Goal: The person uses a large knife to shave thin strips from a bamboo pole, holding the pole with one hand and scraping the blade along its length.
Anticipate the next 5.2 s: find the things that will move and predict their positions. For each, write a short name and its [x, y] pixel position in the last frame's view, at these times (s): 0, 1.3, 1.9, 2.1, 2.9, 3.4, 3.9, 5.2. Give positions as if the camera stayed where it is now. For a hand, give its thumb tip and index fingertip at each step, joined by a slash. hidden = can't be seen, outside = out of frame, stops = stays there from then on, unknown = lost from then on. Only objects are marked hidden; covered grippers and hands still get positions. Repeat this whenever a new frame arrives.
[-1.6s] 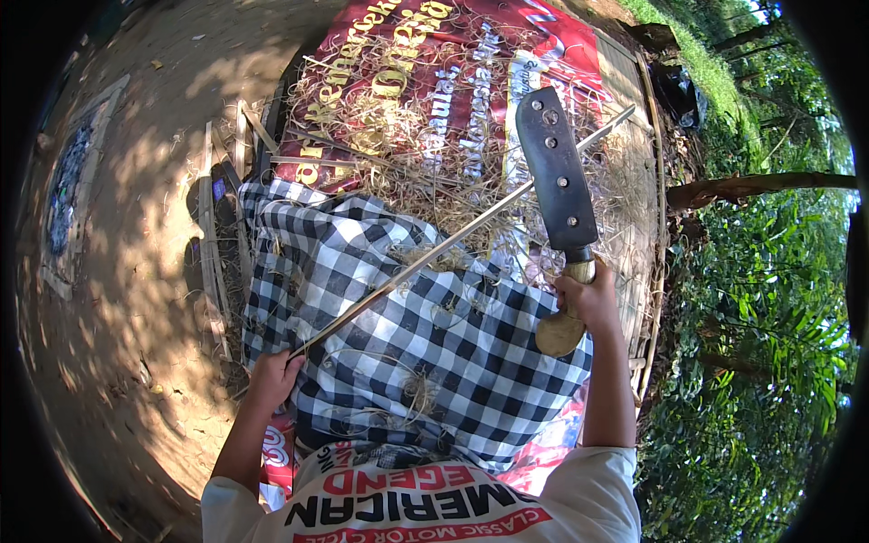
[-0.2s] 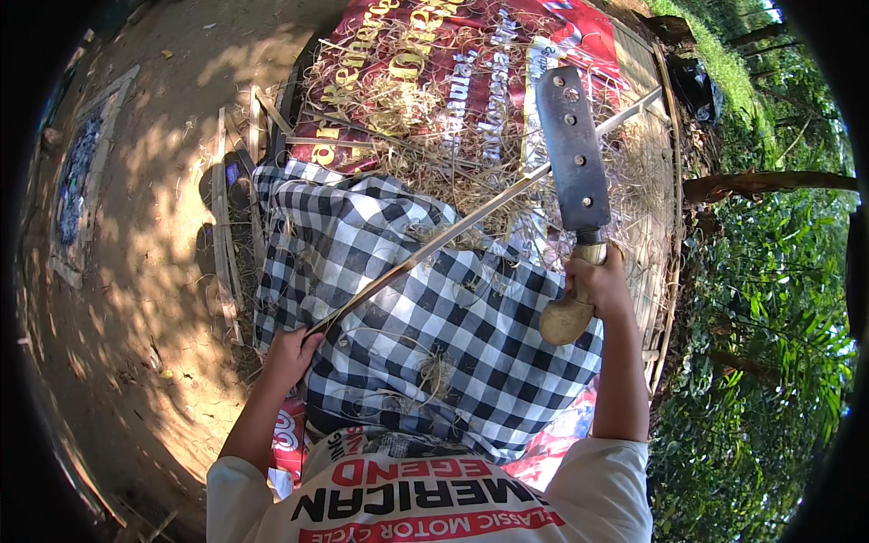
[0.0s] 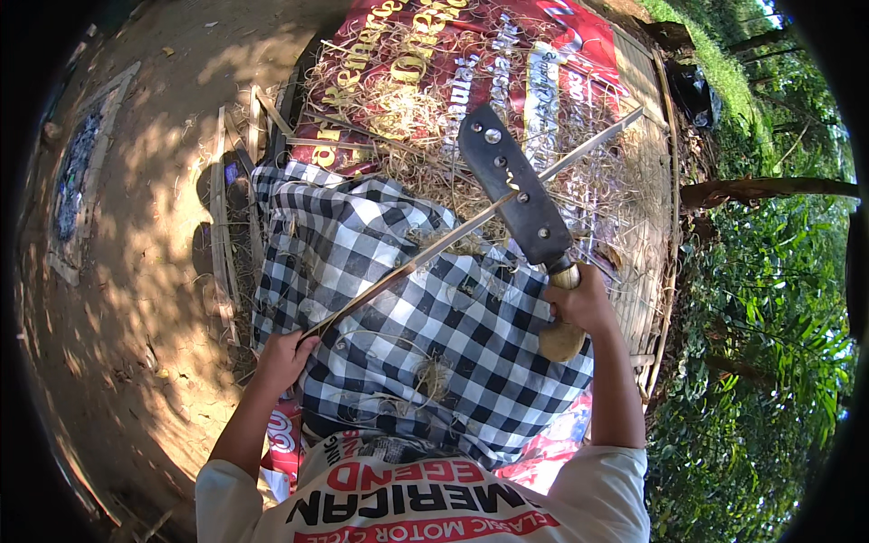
large knife with wooden handle: [530, 217] [532, 222] [459, 267] [515, 227] [463, 267] [423, 308] [442, 298] [521, 289]
long thin bamboo strip: [472, 224] [470, 217] [465, 222] [469, 223] [458, 220] [436, 223] [391, 265] [497, 150]
left hand: [316, 337]/[308, 341] [321, 336]/[315, 340] [319, 339]/[314, 340] [323, 341]/[318, 342] [321, 339]/[318, 340] [349, 322]/[337, 320] [293, 365]/[269, 369] [347, 304]/[335, 324]
right hand: [550, 293]/[555, 287] [517, 311]/[520, 308] [488, 343]/[492, 336] [506, 320]/[510, 315] [471, 351]/[475, 348] [455, 378]/[458, 372] [453, 370]/[455, 364] [495, 375]/[502, 362]

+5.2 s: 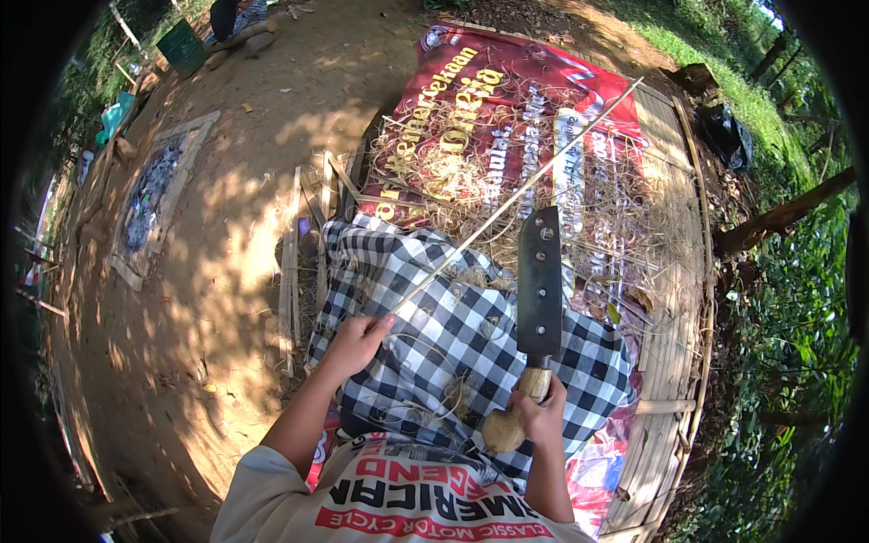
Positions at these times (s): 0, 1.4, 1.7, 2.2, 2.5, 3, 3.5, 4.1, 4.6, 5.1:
large knife with wooden handle: [540, 315] [453, 277] [408, 313] [424, 316] [475, 292] [566, 224] [389, 313] [415, 327] [628, 259] [540, 244]
long thin bamboo strip: [513, 198] [483, 232] [481, 241] [487, 240] [484, 242] [487, 242] [495, 227] [492, 229] [485, 217] [471, 205]
left hand: [391, 317]/[381, 337] [384, 354]/[377, 370] [384, 357]/[377, 371] [387, 357]/[379, 370] [386, 357]/[381, 369] [382, 356]/[374, 370] [377, 354]/[367, 372] [381, 355]/[371, 368] [367, 356]/[357, 373] [381, 349]/[383, 363]
right hand: [516, 393]/[524, 382] [484, 332]/[496, 299] [455, 354]/[467, 326] [474, 349]/[484, 316] [518, 328]/[531, 298] [580, 269]/[598, 254] [431, 356]/[449, 334] [459, 357]/[473, 328] [626, 305]/[644, 301] [533, 311]/[550, 305]

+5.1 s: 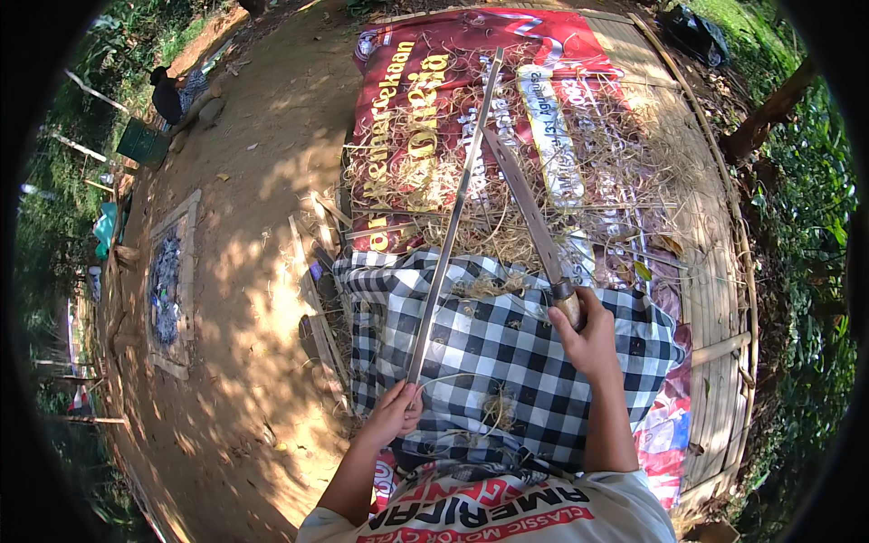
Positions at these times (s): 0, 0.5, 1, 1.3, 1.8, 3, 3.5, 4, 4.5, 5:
large knife with wooden handle: [538, 233] [554, 337] [646, 342] [681, 320] [693, 248] [461, 318] [483, 299] [520, 265] [622, 182] [647, 195]
long thin bamboo strip: [456, 212] [454, 221] [432, 334] [451, 352] [466, 349] [446, 325] [446, 321] [449, 317] [455, 301] [450, 307]
left hand: [413, 386]/[418, 398] [514, 373]/[521, 374] [559, 418]/[573, 397] [523, 465]/[539, 447] [368, 358]/[350, 353] [410, 383]/[403, 383] [410, 382]/[402, 385] [408, 383]/[401, 381] [399, 391]/[393, 393] [391, 384]/[391, 395]
right hand: [550, 311]/[569, 295] [517, 419]/[533, 402] [602, 431]/[616, 395] [643, 415]/[658, 386] [670, 330]/[681, 310] [507, 348]/[518, 316] [529, 327]/[540, 293] [561, 295]/[575, 264] [636, 222]/[652, 220] [654, 250]/[663, 250]

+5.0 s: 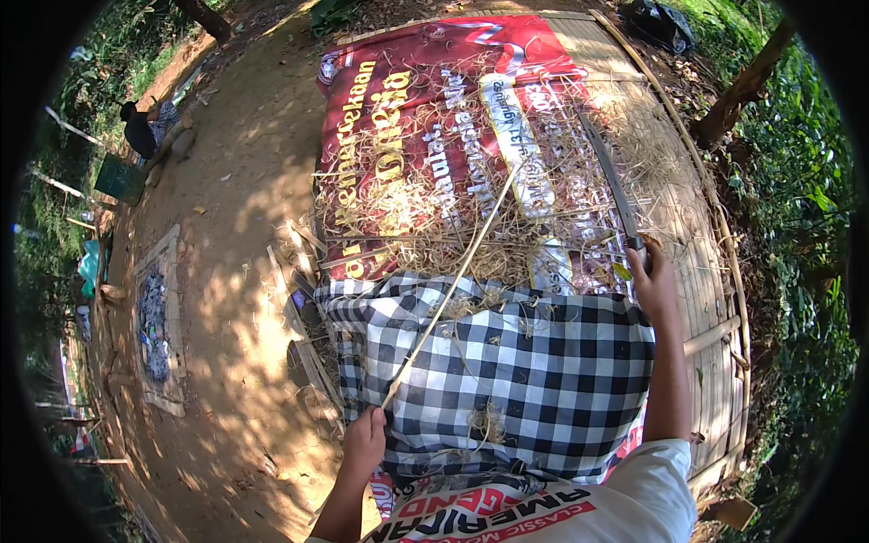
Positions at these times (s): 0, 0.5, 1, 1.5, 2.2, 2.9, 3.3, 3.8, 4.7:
large knife with wooden handle: [618, 197] [447, 295] [442, 324] [497, 288] [618, 204] [424, 336] [458, 319] [645, 186] [498, 247]
left hand: [379, 410]/[381, 420] [385, 409]/[380, 417] [391, 411]/[387, 418] [393, 411]/[388, 420] [389, 421]/[387, 439] [392, 417]/[389, 426] stops
right hand: [629, 252]/[640, 249] [490, 343]/[505, 311] [491, 341]/[500, 309] [542, 306]/[552, 275] [625, 269]/[637, 265] [473, 356]/[483, 321] [505, 333]/[516, 298] [658, 229]/[673, 235] [538, 279]/[555, 252]

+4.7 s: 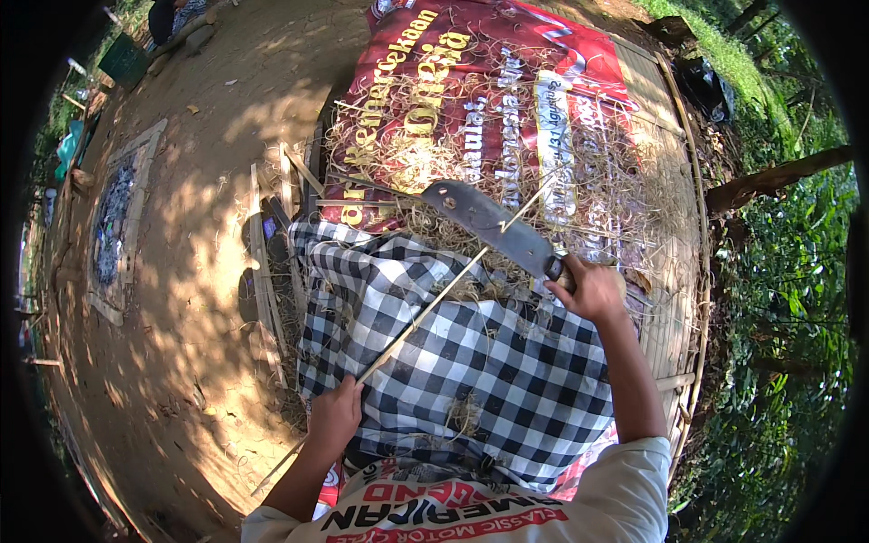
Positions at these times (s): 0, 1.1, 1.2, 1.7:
large knife with wooden handle: [516, 242] [541, 269] [546, 262] [572, 285]
long thin bamboo strip: [421, 316] [426, 320] [428, 338] [431, 355]
left hand: [359, 387]/[352, 391] [354, 347]/[372, 309] [359, 374]/[399, 316] [415, 377]/[459, 322]
right hand: [547, 285]/[568, 265] [538, 344]/[548, 333] [541, 341]/[548, 333] [555, 327]/[555, 328]

